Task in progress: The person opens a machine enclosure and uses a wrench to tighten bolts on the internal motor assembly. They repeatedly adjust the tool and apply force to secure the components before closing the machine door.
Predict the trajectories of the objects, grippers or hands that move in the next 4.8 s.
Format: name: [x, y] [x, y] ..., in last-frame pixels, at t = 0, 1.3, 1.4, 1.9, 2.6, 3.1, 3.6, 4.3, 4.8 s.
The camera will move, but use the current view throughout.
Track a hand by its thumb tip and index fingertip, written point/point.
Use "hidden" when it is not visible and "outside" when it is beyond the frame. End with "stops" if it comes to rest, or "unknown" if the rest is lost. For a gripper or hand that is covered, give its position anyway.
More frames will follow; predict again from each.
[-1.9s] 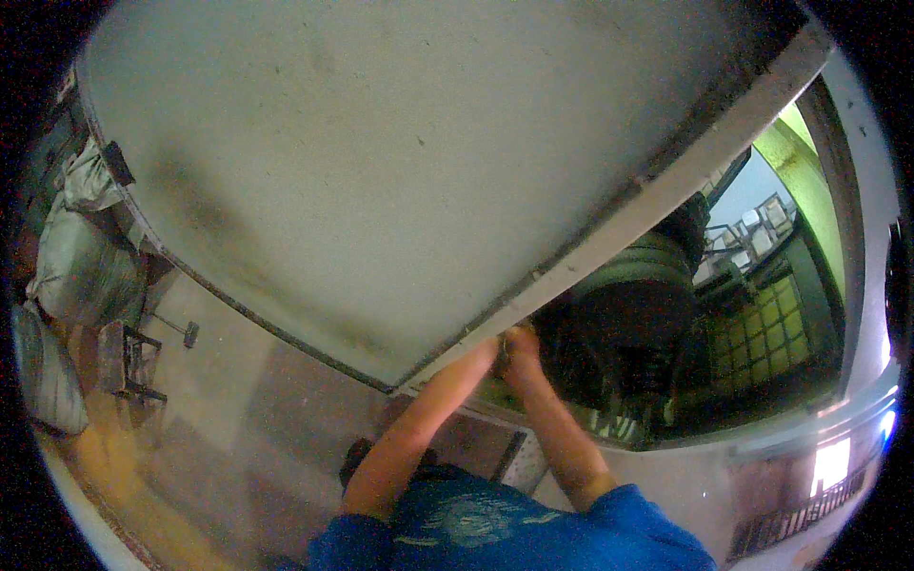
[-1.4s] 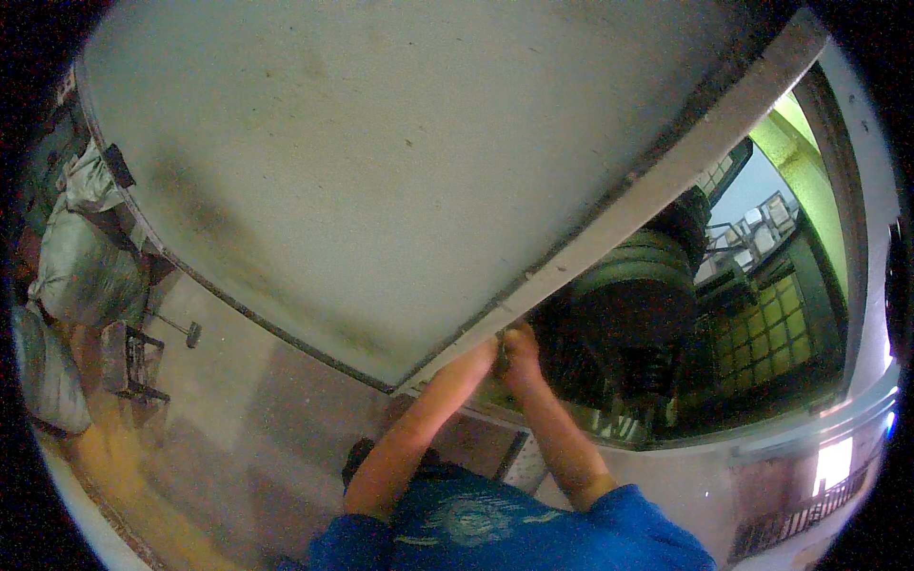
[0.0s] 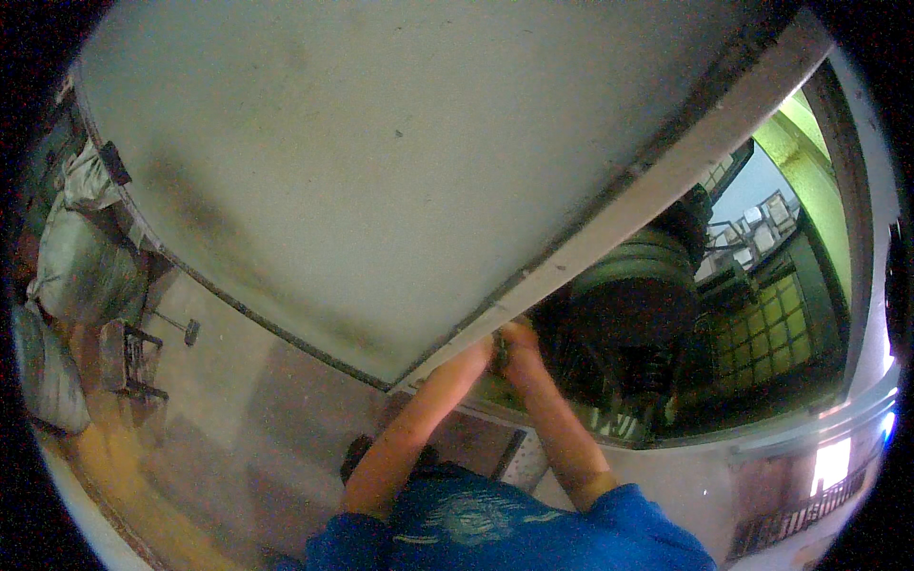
silver open-end wrench: [500, 347] [500, 345] [500, 345] [501, 343] [501, 342] [509, 342] [480, 328] [476, 320] [495, 315]
left hand: [480, 320]/[472, 319] [482, 319]/[474, 318] [481, 322]/[474, 320] [474, 327]/[468, 323] [470, 316]/[466, 316] [468, 302]/[456, 307] stops
right hand: [499, 331]/[492, 311] [502, 331]/[494, 310] [502, 333]/[493, 312] [502, 328]/[493, 307] [512, 369]/[503, 340] [506, 392]/[500, 363] [484, 373]/[474, 349] [479, 362]/[470, 339] [504, 352]/[508, 336]

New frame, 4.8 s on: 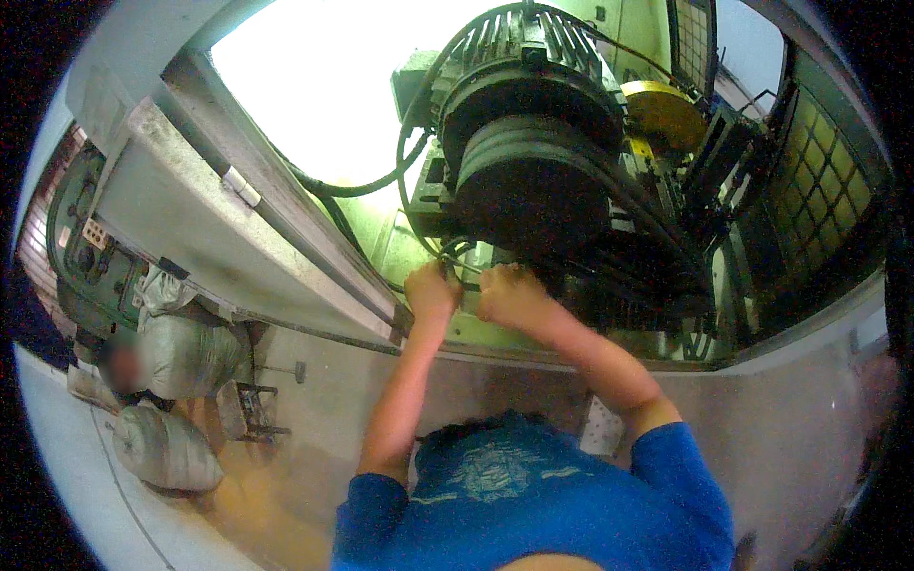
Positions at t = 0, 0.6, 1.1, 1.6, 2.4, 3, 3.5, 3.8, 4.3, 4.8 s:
silver open-end wrench: [471, 270] [471, 294] [457, 286] [462, 280] [477, 290] [452, 280] [472, 286] [474, 285] [485, 297] [511, 305]
left hand: [449, 270]/[441, 274] [440, 268]/[433, 274] [433, 268]/[426, 271] [442, 269]/[431, 273] [441, 262]/[436, 249] [416, 239]/[415, 236] [423, 228]/[424, 227] [423, 228]/[415, 229] [441, 313]/[437, 307] [449, 383]/[444, 377]
right hand: [491, 302]/[494, 286] [473, 306]/[468, 281] [453, 265]/[448, 267] [459, 273]/[454, 265] [476, 289]/[474, 277] [444, 297]/[434, 293] [460, 305]/[455, 301] [460, 308]/[454, 303] [482, 335]/[472, 328] [514, 352]/[501, 338]

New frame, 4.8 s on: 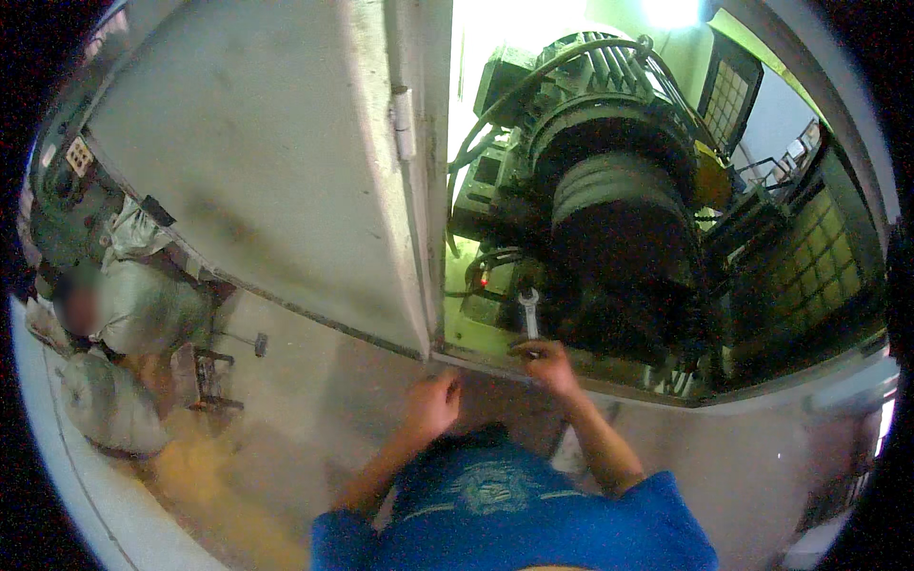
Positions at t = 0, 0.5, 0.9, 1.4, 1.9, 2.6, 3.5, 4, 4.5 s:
silver open-end wrench: [531, 320] [542, 308] [541, 306] [529, 296] [533, 298] [518, 297] [515, 294] stops
left hand: [459, 388]/[454, 382] [483, 360]/[481, 351] [492, 330]/[488, 317] [485, 279]/[472, 274] [478, 273]/[460, 269] [477, 267]/[462, 270] [469, 261]/[465, 268] stops
right hand: [528, 366]/[516, 351] [540, 356]/[528, 341] [541, 353]/[530, 338] [537, 339]/[532, 328] [539, 343]/[532, 330] [529, 343]/[522, 329] [528, 337]/[521, 321] stops

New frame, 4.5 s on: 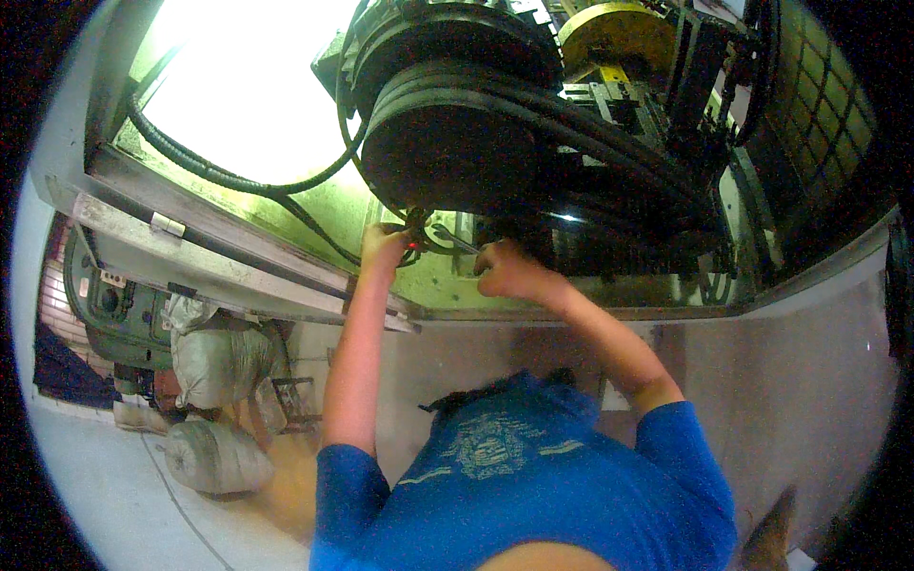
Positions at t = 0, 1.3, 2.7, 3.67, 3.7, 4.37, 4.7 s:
silver open-end wrench: [461, 244] [453, 238] [445, 235] [430, 249] [430, 248] [448, 233] [444, 229]
right hand: [489, 286]/[483, 272] [480, 274]/[478, 263] [457, 256]/[468, 247] [425, 266]/[432, 260] [424, 264]/[432, 259] [467, 258]/[474, 247] [461, 249]/[466, 238]

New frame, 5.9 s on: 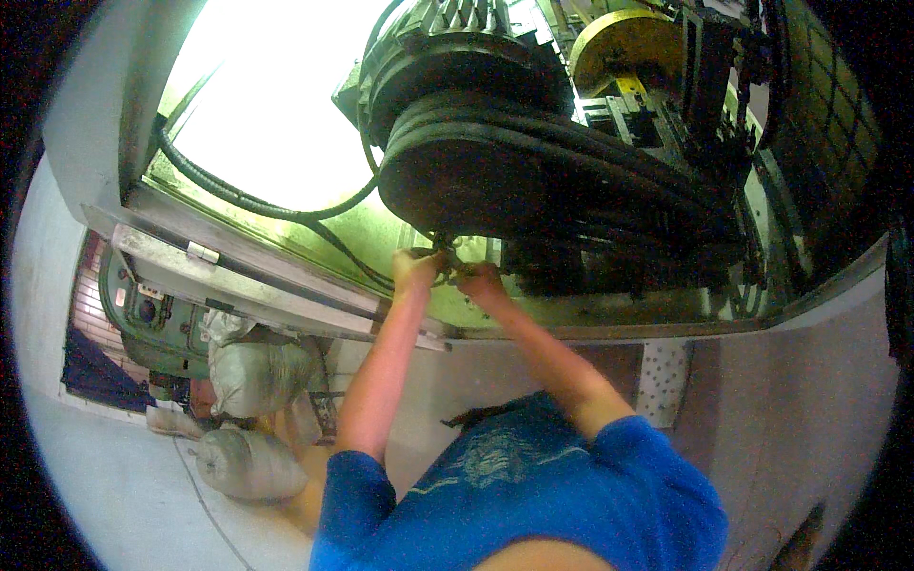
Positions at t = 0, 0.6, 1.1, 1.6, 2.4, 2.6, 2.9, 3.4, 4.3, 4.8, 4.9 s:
silver open-end wrench: [461, 267] [472, 251] [469, 263] [468, 262] [495, 294] [527, 328] [600, 386] [581, 433] [599, 506] [696, 545] [719, 534]
left hand: [443, 253]/[441, 256] [448, 251]/[448, 256] [446, 253]/[443, 256] [443, 252]/[442, 255] [435, 255]/[429, 249] [453, 297]/[442, 278] [479, 381]/[472, 367] [440, 421]/[442, 412] [606, 522]/[612, 512] [686, 548]/[692, 538] [711, 538]/[713, 529]
right hand: [455, 285]/[463, 285] [487, 274]/[494, 264] [473, 279]/[483, 273] [466, 285]/[476, 275] [504, 323]/[508, 318] [533, 352]/[534, 350] [596, 409]/[605, 407] [571, 451]/[582, 451] [623, 532]/[616, 521] [718, 547]/[707, 552] [740, 535]/[731, 538]

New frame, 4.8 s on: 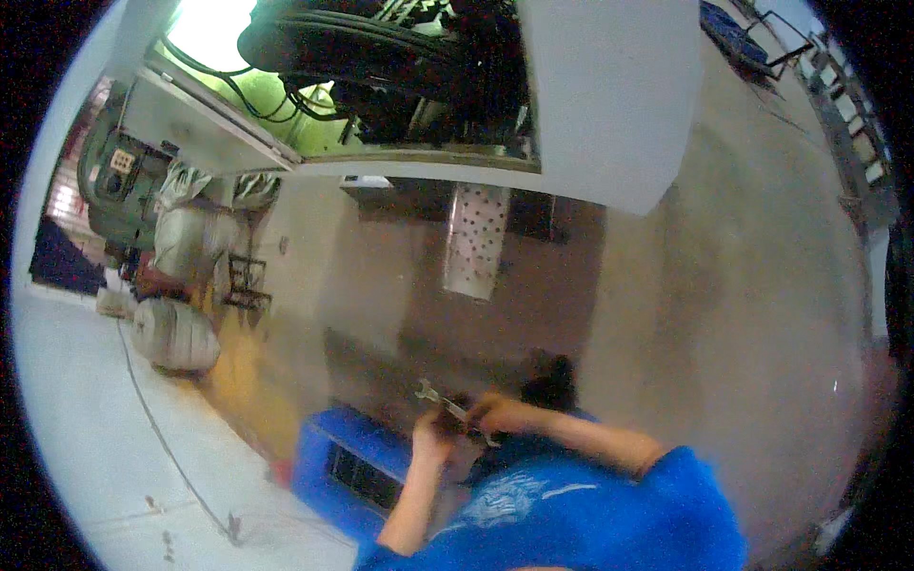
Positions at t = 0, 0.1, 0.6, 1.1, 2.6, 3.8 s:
silver open-end wrench: [450, 407] [484, 409] [697, 304] [731, 163] [676, 87] [663, 78]
left hand: [438, 405]/[450, 398] [471, 408]/[480, 402] [706, 308]/[708, 311] [730, 171]/[732, 175] [679, 82]/[676, 86] [672, 75]/[670, 79]
right hand: [480, 427]/[468, 427] [516, 428]/[505, 427] [732, 335]/[717, 330] [766, 181]/[754, 175] outside outside

